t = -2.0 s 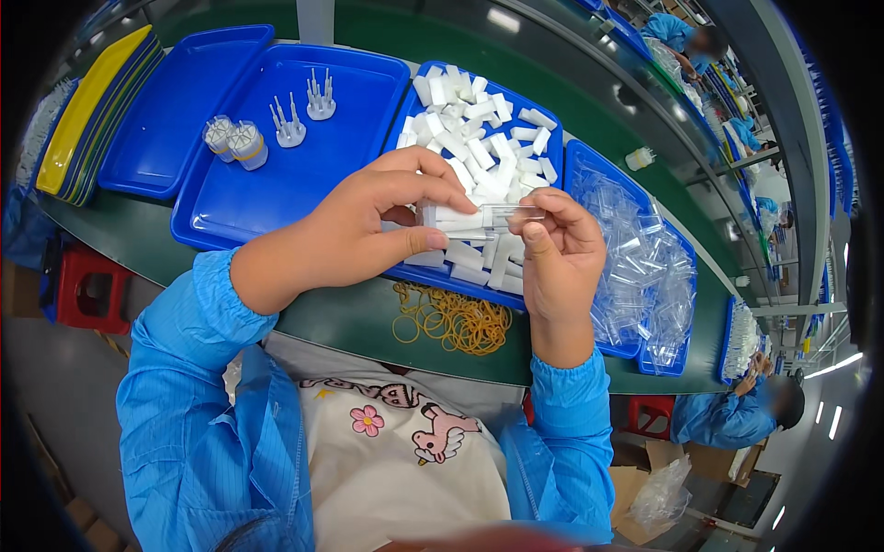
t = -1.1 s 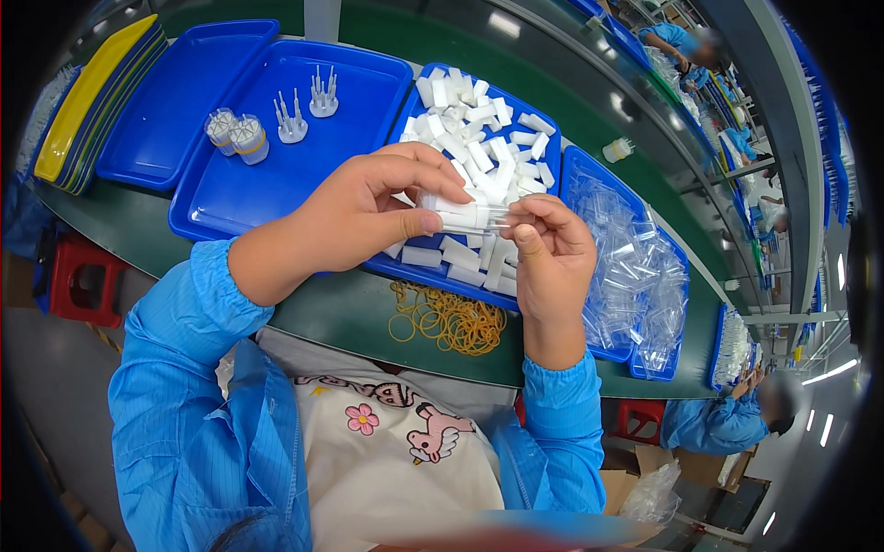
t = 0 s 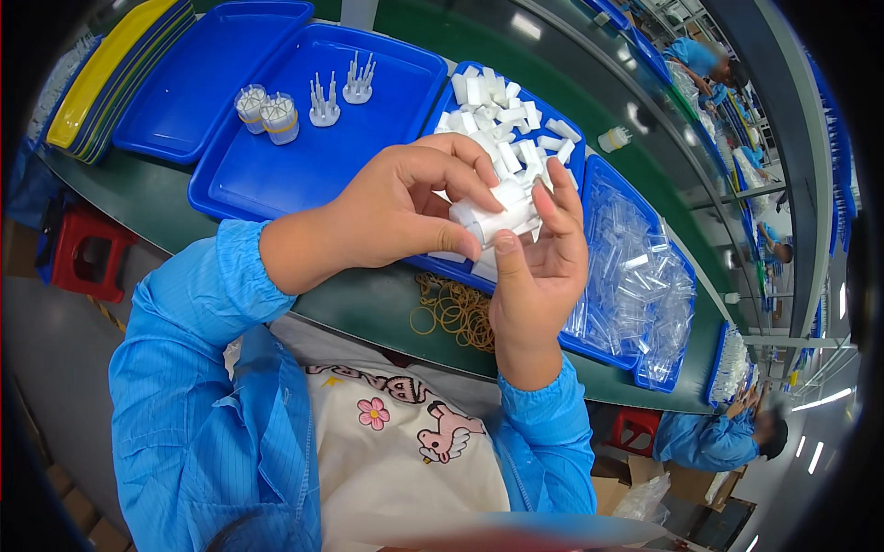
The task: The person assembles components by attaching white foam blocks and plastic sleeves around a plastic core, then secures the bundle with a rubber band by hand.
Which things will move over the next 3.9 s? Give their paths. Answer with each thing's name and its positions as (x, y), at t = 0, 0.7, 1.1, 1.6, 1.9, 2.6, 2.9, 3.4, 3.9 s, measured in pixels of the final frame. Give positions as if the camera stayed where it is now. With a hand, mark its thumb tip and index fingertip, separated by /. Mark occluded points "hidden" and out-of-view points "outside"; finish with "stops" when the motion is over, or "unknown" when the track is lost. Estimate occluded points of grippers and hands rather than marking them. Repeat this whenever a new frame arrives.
plastic core with white foam blocks: (495, 215) (496, 209) (491, 199) (483, 191) (482, 185) (442, 122) (447, 118) (454, 133) (467, 156)
left hand: (473, 269)/(493, 215) (463, 222)/(502, 152) (451, 209)/(488, 138) (445, 199)/(473, 130) (438, 188)/(459, 126) (403, 106)/(425, 98) (415, 106)/(426, 98) (424, 117)/(441, 104) (442, 146)/(459, 129)
right hand: (495, 234)/(535, 200) (491, 251)/(533, 236) (494, 239)/(525, 228) (495, 237)/(521, 231) (500, 229)/(535, 213) (613, 240)/(640, 228) (629, 246)/(636, 240) stops

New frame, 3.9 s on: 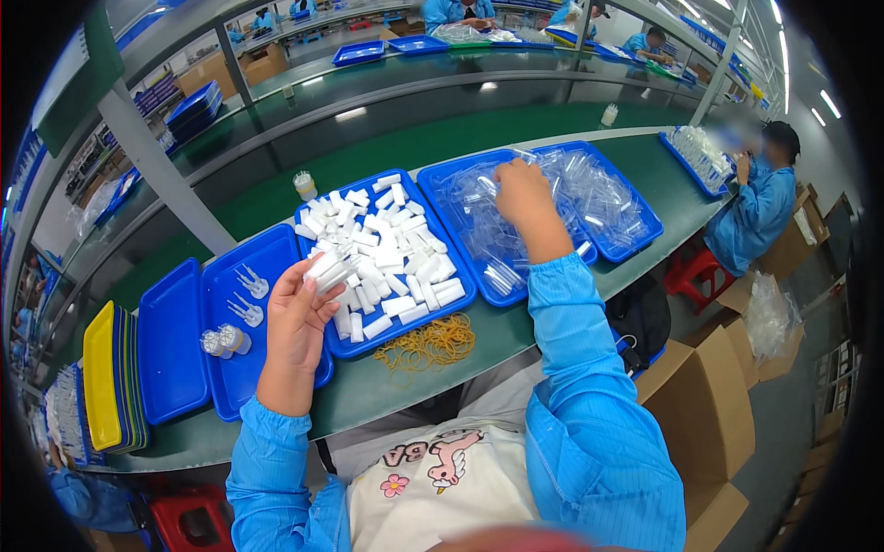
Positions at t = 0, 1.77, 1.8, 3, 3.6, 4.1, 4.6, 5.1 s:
plastic core with white foam blocks: (329, 270) (343, 278) (343, 277) (350, 286) (366, 276) (339, 276) (330, 295) (356, 298)
clear plastic sleeve: hidden (379, 248) (379, 247) (378, 266) (381, 262) hidden hidden hidden
banded foam bundle: (215, 344) (215, 344) (215, 344) (215, 344) (215, 344) (215, 344) (215, 344) (255, 254)
banded foam bundle: (235, 339) (235, 339) (235, 339) (235, 339) (235, 339) (235, 339) (235, 339) (275, 253)
left hand: (310, 280)/(312, 261) (322, 292)/(320, 278) (322, 292)/(320, 279) (335, 291)/(344, 279) (355, 297)/(357, 274) (339, 294)/(337, 269) (341, 289)/(329, 264) (374, 316)/(370, 284)
right hand: (506, 191)/(502, 179) (396, 245)/(399, 224) (396, 245)/(399, 224) (389, 267)/(394, 244) (385, 272)/(389, 252) (350, 273)/(352, 254) (249, 312)/(223, 292) (218, 361)/(213, 355)

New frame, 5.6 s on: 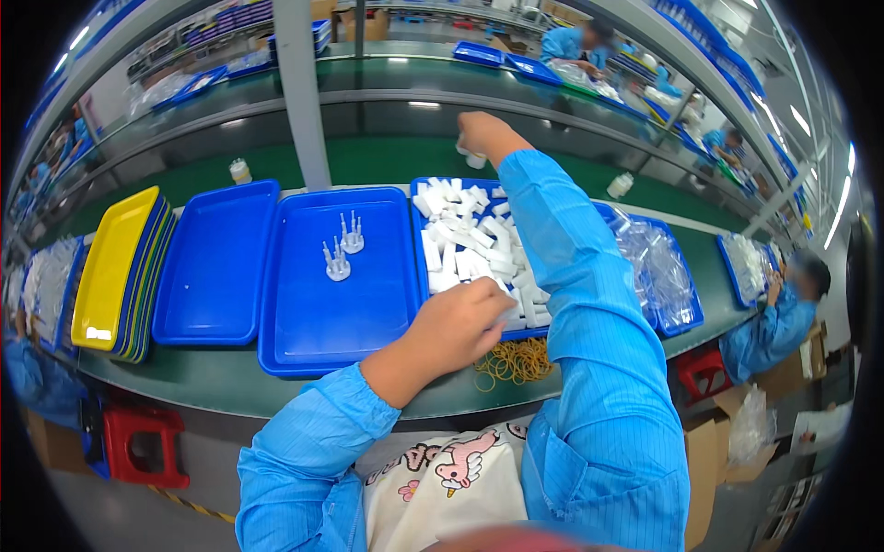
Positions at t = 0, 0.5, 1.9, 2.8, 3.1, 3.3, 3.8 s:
plastic core with white foam blocks: (506, 306) (493, 284) (494, 293) (490, 280) (487, 276) (489, 279) (489, 284)
banded foam bundle: (464, 146) (430, 169) stops
banded foam bundle: (475, 157) (430, 176) stops
left hand: (498, 328)/(510, 308) (492, 304)/(504, 281) (495, 326)/(480, 286) (478, 294)/(464, 263) (475, 291)/(461, 259) (479, 298)/(465, 266) (480, 300)/(467, 271)
right hand: (464, 143)/(464, 131) (474, 107)/(483, 106) (514, 297)/(521, 282) (512, 287)/(526, 265) (503, 288)/(506, 273) (504, 291)/(505, 278) (505, 296)/(508, 285)

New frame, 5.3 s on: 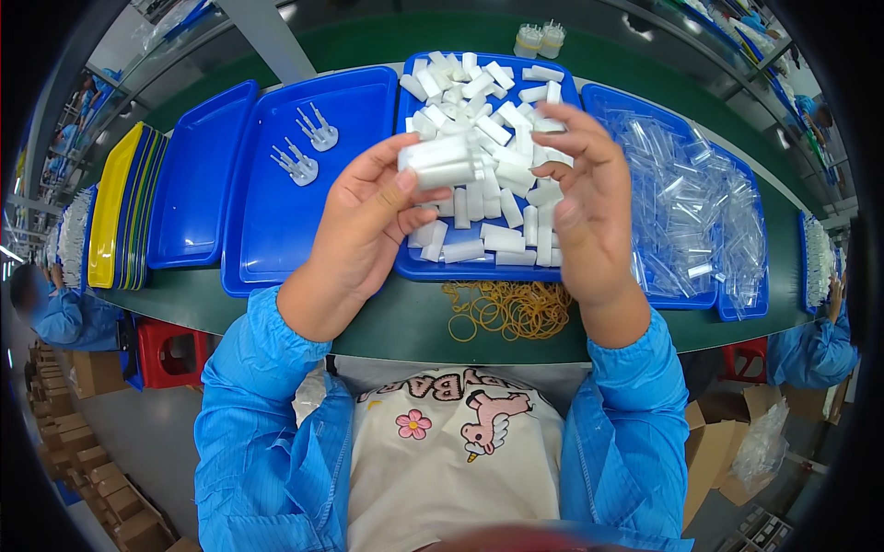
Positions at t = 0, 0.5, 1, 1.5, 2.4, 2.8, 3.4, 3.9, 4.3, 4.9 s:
plastic core with white foam blocks: (443, 163) (455, 185) (465, 231) (469, 241) (434, 134) (452, 161) (440, 162) (455, 168) (460, 177) (461, 187)
left hand: (411, 174)/(427, 143) (404, 164)/(429, 164) (415, 184)/(451, 195) (415, 215)/(452, 203) (385, 144)/(399, 120) (415, 165)/(434, 139) (394, 158)/(415, 141) (416, 163)/(432, 148) (426, 173)/(438, 153) (413, 175)/(438, 165)
right hand: (536, 203)/(553, 160) (513, 213)/(528, 181) (498, 275)/(510, 241) (502, 281)/(510, 268) (504, 206)/(511, 177) (513, 186)/(507, 165) (654, 177)/(667, 157) (648, 193)/(660, 169) (626, 169)/(632, 146) (569, 195)/(570, 163)

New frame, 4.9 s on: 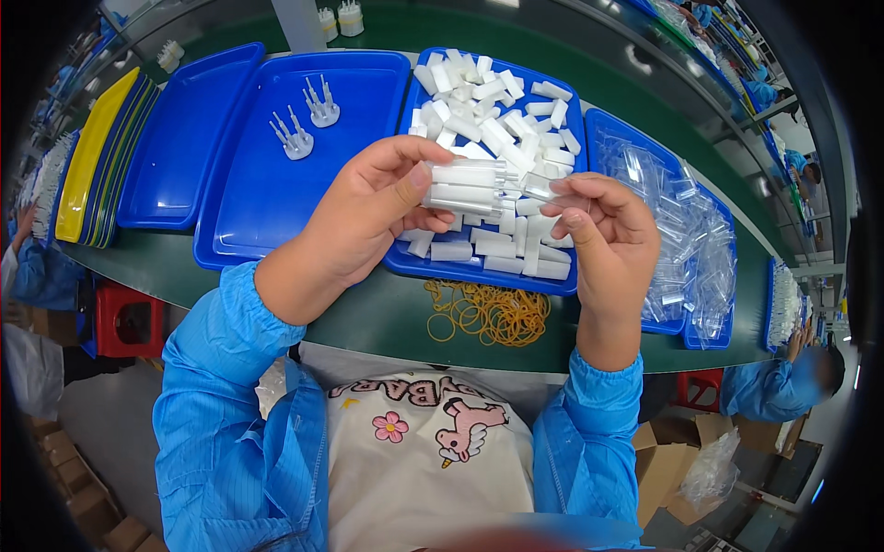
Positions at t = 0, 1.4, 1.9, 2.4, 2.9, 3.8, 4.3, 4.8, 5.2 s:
plastic core with white foam blocks: (466, 186) (474, 204) (480, 214) (476, 214) (470, 213) (330, 330) (356, 341) (392, 338) (424, 382)
clear plastic sleeve: (541, 186) hidden (510, 213) (501, 212) hidden hidden hidden hidden hidden
left hand: (422, 166)/(445, 161) (456, 211)/(474, 203) (461, 215)/(483, 203) (449, 244)/(465, 196) (447, 262)/(459, 200) (356, 355)/(355, 308) (395, 351)/(379, 338) (427, 364)/(423, 334) (454, 421)/(465, 379)

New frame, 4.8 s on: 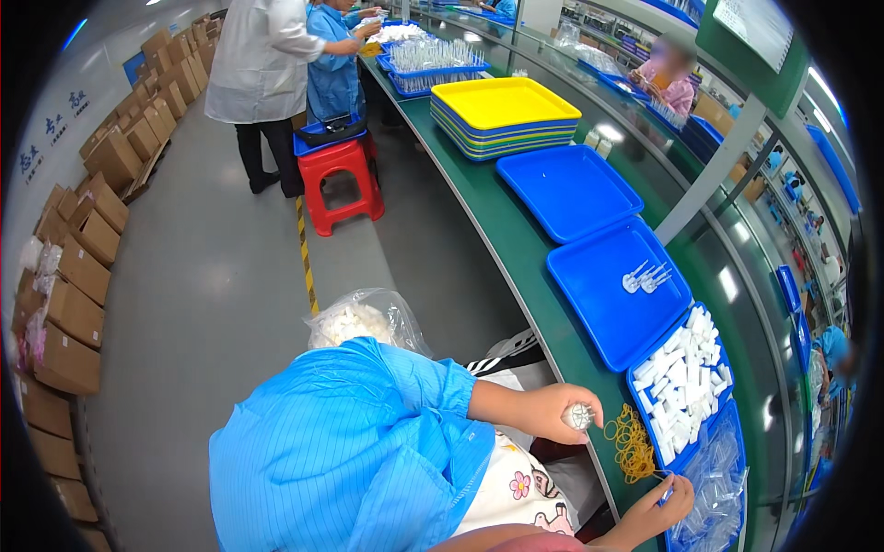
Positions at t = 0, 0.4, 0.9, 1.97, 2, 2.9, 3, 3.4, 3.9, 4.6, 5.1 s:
plastic core with white foam blocks: (579, 415) (583, 449) (561, 459) (584, 460) (583, 459) (599, 283) (602, 280) (609, 287) (619, 414) (616, 437) (614, 447)
yellow rubber band: hidden hidden (593, 475) hidden hidden hidden hidden hidden (624, 405) (622, 427) hidden
left hand: (581, 445)/(594, 429) (578, 482)/(595, 469) (539, 482)/(555, 481) (567, 464)/(628, 443) (561, 462)/(629, 442) (604, 304)/(610, 275) (605, 299)/(611, 272) (612, 300)/(623, 279) (646, 395)/(647, 387) (644, 416)/(652, 404) (640, 431)/(659, 410)
right hand: (674, 481)/(676, 481) (612, 463)/(614, 466) (657, 471)/(645, 477) (576, 472)/(601, 443) (569, 469)/(598, 442) (621, 482)/(630, 478) (620, 480)/(627, 477) (615, 481)/(625, 477) (585, 426)/(643, 406) (588, 460)/(633, 446) (596, 473)/(626, 464)

